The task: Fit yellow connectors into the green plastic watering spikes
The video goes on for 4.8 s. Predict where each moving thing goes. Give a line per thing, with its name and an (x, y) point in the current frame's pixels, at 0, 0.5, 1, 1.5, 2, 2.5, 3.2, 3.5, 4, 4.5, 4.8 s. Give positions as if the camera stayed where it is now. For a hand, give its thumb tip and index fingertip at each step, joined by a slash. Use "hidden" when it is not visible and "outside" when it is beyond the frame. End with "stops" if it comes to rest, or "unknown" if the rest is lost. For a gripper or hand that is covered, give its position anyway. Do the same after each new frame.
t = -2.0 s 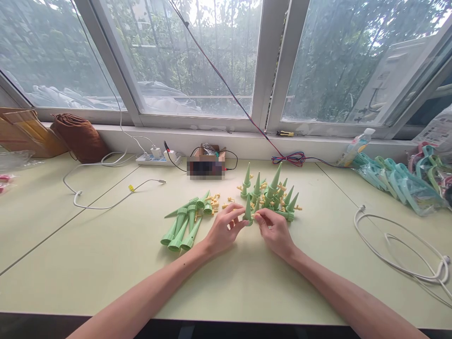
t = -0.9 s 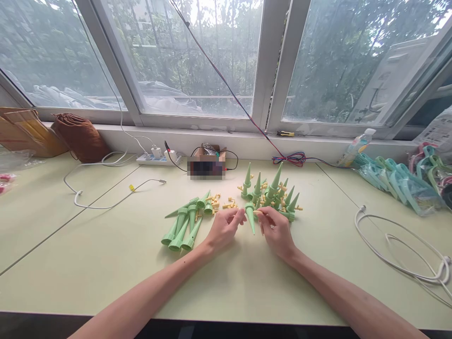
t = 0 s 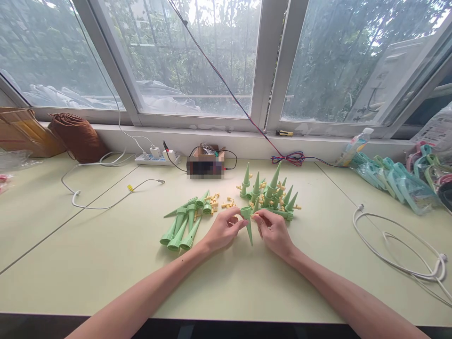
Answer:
green watering spike: (248, 220) (248, 218) (248, 216) (247, 219) (248, 222) (245, 224) (244, 220) (243, 229) stops
yellow connector: (254, 216) (253, 218) (254, 220) (252, 218) (252, 216) (252, 216) (250, 224) stops
left hand: (249, 220)/(237, 224) (249, 221)/(247, 224) (247, 219)/(249, 221) (252, 219)/(244, 228) (251, 218)/(248, 223) (249, 216)/(252, 224) (248, 222)/(248, 213) (246, 223)/(246, 213) (235, 218)/(233, 217) (235, 218)/(233, 222) (235, 216)/(234, 222)
right hand: (254, 215)/(255, 225) (255, 216)/(255, 226) (256, 215)/(257, 227) (253, 216)/(255, 227) (253, 217)/(254, 228) (257, 217)/(254, 224) (265, 208)/(261, 217) (263, 208)/(260, 217) (255, 212)/(257, 222) (254, 214)/(255, 222) (254, 214)/(253, 223)

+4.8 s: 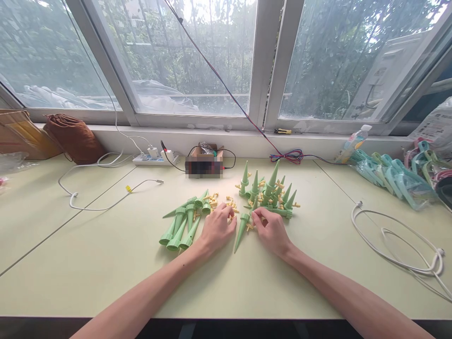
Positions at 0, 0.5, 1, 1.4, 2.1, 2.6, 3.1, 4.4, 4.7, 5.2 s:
green watering spike: (242, 228) (239, 228) (237, 229) (233, 238) (233, 238) (233, 238) (233, 238) (233, 238) (236, 225) (236, 223)
yellow connector: (250, 226) (247, 225) (245, 225) (244, 229) (244, 229) (244, 229) (244, 229) (244, 229) (244, 227) (244, 216)
small yellow connector piece: hidden hidden (230, 212) (231, 214) (243, 215) (245, 218) (245, 218) (251, 213) stops
left hand: (234, 216)/(233, 221) (236, 209)/(235, 213) (237, 210)/(235, 211) (240, 212)/(238, 213) (245, 215)/(240, 218) (248, 221)/(246, 220) (248, 220)/(246, 220) (241, 214)/(241, 213) (243, 218)/(241, 218) (240, 209)/(239, 212)
right hand: (253, 213)/(253, 222) (249, 216)/(247, 219) (250, 217)/(246, 223) (249, 216)/(247, 224) (249, 217)/(246, 216) (249, 218)/(245, 214) (249, 217)/(245, 214) (253, 211)/(251, 212) (253, 211)/(251, 211) (253, 212)/(253, 214)

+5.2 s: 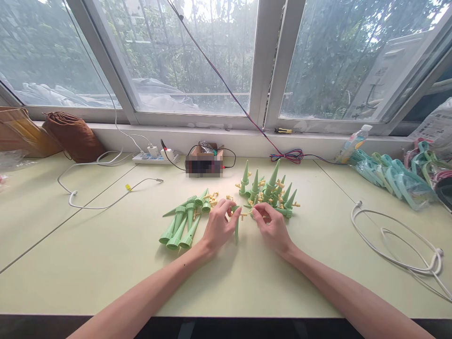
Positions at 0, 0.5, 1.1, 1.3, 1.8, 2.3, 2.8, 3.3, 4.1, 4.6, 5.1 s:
right hand: (253, 211)/(253, 213) (253, 212)/(251, 215) (249, 215)/(248, 214) (249, 215)/(248, 215) (249, 214)/(249, 220) (248, 216)/(248, 219) (246, 218)/(247, 218) (246, 218)/(248, 218) (249, 215)/(250, 224) stops

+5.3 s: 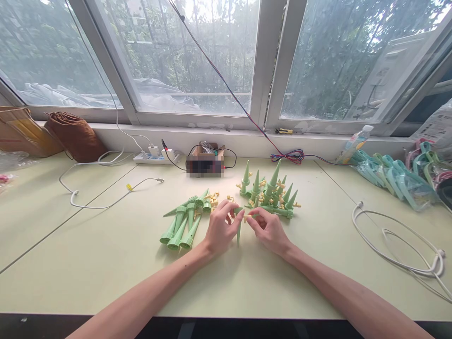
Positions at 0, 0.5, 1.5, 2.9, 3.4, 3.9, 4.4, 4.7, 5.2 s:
green watering spike: (239, 223) (239, 223) (239, 223) (241, 215) (242, 216) (243, 216) stops
yellow connector: (246, 218) (246, 218) (246, 217) (247, 214) (249, 215) (249, 216) (249, 216) (249, 214) (253, 212)
left hand: (243, 212)/(242, 213) (243, 212)/(242, 213) (243, 212)/(242, 213) (246, 218)/(246, 208) (248, 220)/(248, 208) (248, 221)/(248, 210) (248, 221)/(248, 210) (248, 221)/(248, 208) (241, 218)/(248, 204)
right hand: (248, 217)/(249, 222) (249, 215)/(251, 226) (248, 217)/(249, 219) (250, 215)/(251, 217) (251, 214)/(252, 221) (251, 213)/(254, 224) (251, 212)/(254, 224) (251, 212)/(253, 223) (256, 207)/(257, 221)

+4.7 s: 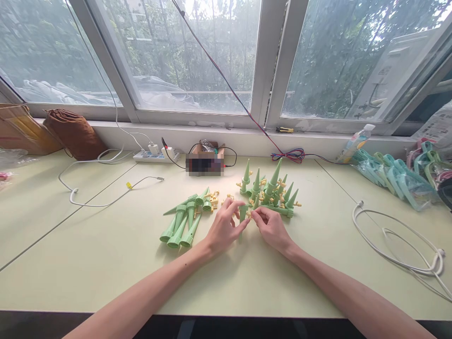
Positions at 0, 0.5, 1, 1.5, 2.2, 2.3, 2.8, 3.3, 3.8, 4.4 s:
left hand: (248, 219)/(248, 207) (241, 216)/(248, 203) (246, 216)/(249, 210) (244, 213)/(240, 217) (245, 217)/(240, 219) (247, 218)/(241, 220) (235, 213)/(236, 211) (223, 203)/(226, 198) (217, 208)/(226, 201) (215, 204)/(216, 192)
right hand: (251, 211)/(253, 222) (256, 206)/(257, 220) (258, 205)/(257, 220) (259, 205)/(256, 218) (253, 209)/(255, 224) (251, 212)/(254, 227) (245, 224)/(258, 237) (249, 217)/(260, 231) (247, 219)/(256, 234) (247, 219)/(261, 233)

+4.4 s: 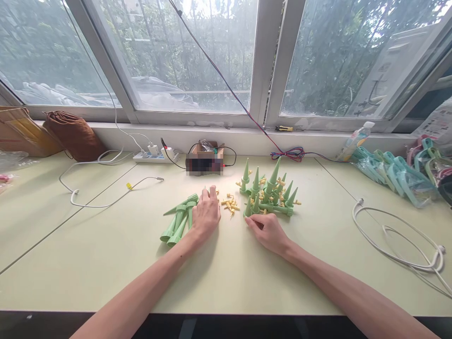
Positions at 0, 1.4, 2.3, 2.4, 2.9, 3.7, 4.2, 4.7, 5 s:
green watering spike with yellow connector: (207, 202) (207, 202) (211, 198) (211, 197) (237, 189) (235, 199) stops
green watering spike: (201, 198) (201, 198) (201, 198) (201, 198) (201, 198) (201, 197) (200, 197) (225, 179) (241, 182)
left hand: (215, 203)/(216, 192) (206, 196)/(202, 189) (202, 201)/(209, 196) (201, 198)/(207, 193) (229, 192)/(233, 188) (207, 193)/(206, 189) (202, 197)/(200, 195) (222, 180)/(219, 174) (232, 186)/(230, 174)

